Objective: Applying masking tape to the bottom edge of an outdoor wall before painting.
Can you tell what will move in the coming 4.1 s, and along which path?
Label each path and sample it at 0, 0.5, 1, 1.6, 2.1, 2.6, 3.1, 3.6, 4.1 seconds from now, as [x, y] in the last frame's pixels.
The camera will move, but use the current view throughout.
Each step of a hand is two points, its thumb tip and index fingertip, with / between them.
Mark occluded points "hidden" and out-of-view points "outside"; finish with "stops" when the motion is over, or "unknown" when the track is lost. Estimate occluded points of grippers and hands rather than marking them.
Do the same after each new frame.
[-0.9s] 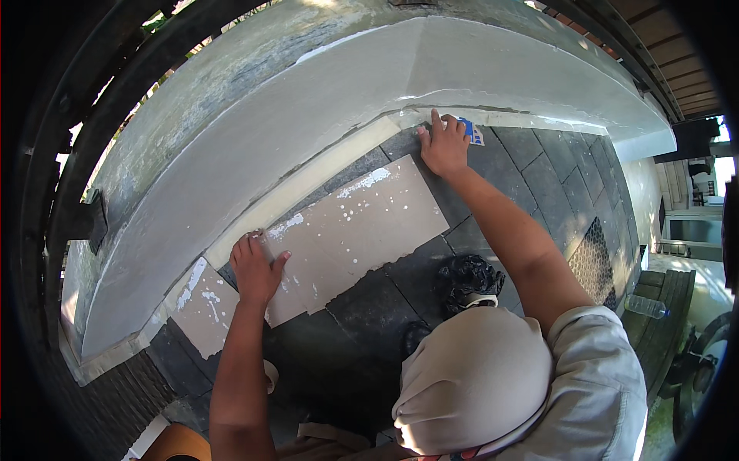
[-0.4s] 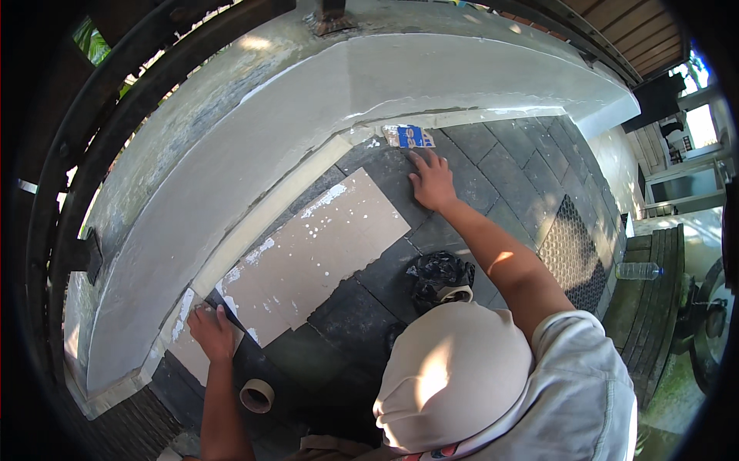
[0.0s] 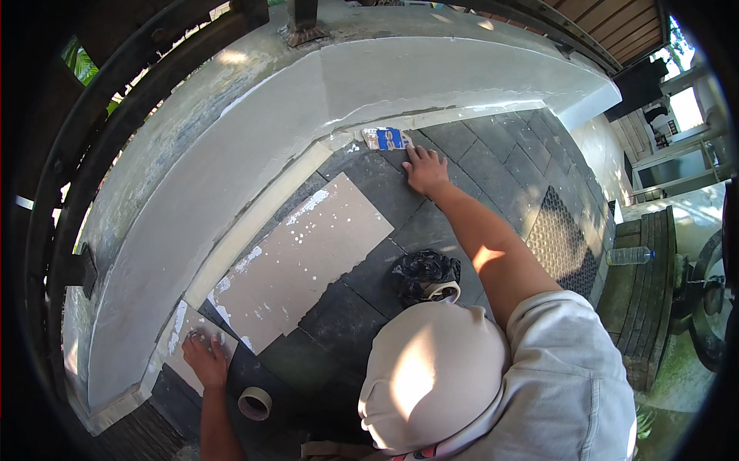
blue and white packaging scrap: [388, 139] [373, 143] [438, 167] stops
roll of masking tape: [254, 403] [254, 403] [254, 403] [254, 403] [254, 403] [249, 395] [241, 368] [365, 381] [342, 380]
black plastic bag: [425, 278] [425, 278] [425, 278] [396, 295] [408, 293] [388, 318] stops
left hand: [213, 340]/[199, 335] [206, 378]/[192, 378] [232, 396]/[213, 385] [253, 377]/[240, 354] [251, 414]/[234, 404] [268, 398]/[254, 397] [223, 369]/[232, 366] [176, 360]/[163, 357] [176, 357]/[164, 354]
right hand: [405, 163]/[412, 145] [374, 160]/[385, 126] [441, 250]/[456, 229] [408, 295]/[407, 272] [429, 250]/[419, 251] [310, 296]/[297, 282] [258, 358]/[235, 338] [377, 362]/[346, 349] [356, 359]/[325, 346]

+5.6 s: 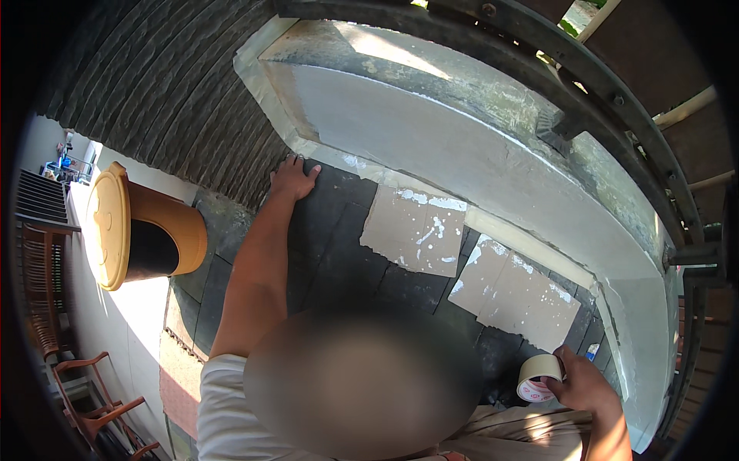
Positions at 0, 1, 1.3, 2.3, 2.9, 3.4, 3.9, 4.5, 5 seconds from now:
roll of masking tape: [539, 378] [509, 399] [547, 401] outside stops
black plastic bag: hidden [525, 378] [528, 391] outside stops
left hand: [315, 165]/[296, 154] [423, 292]/[435, 273] [430, 298]/[441, 290] [520, 323]/[519, 281] [634, 383]/[632, 360] unknown
right hand: [548, 385]/[557, 361] [511, 393]/[511, 385] [543, 399]/[539, 401] outside unknown

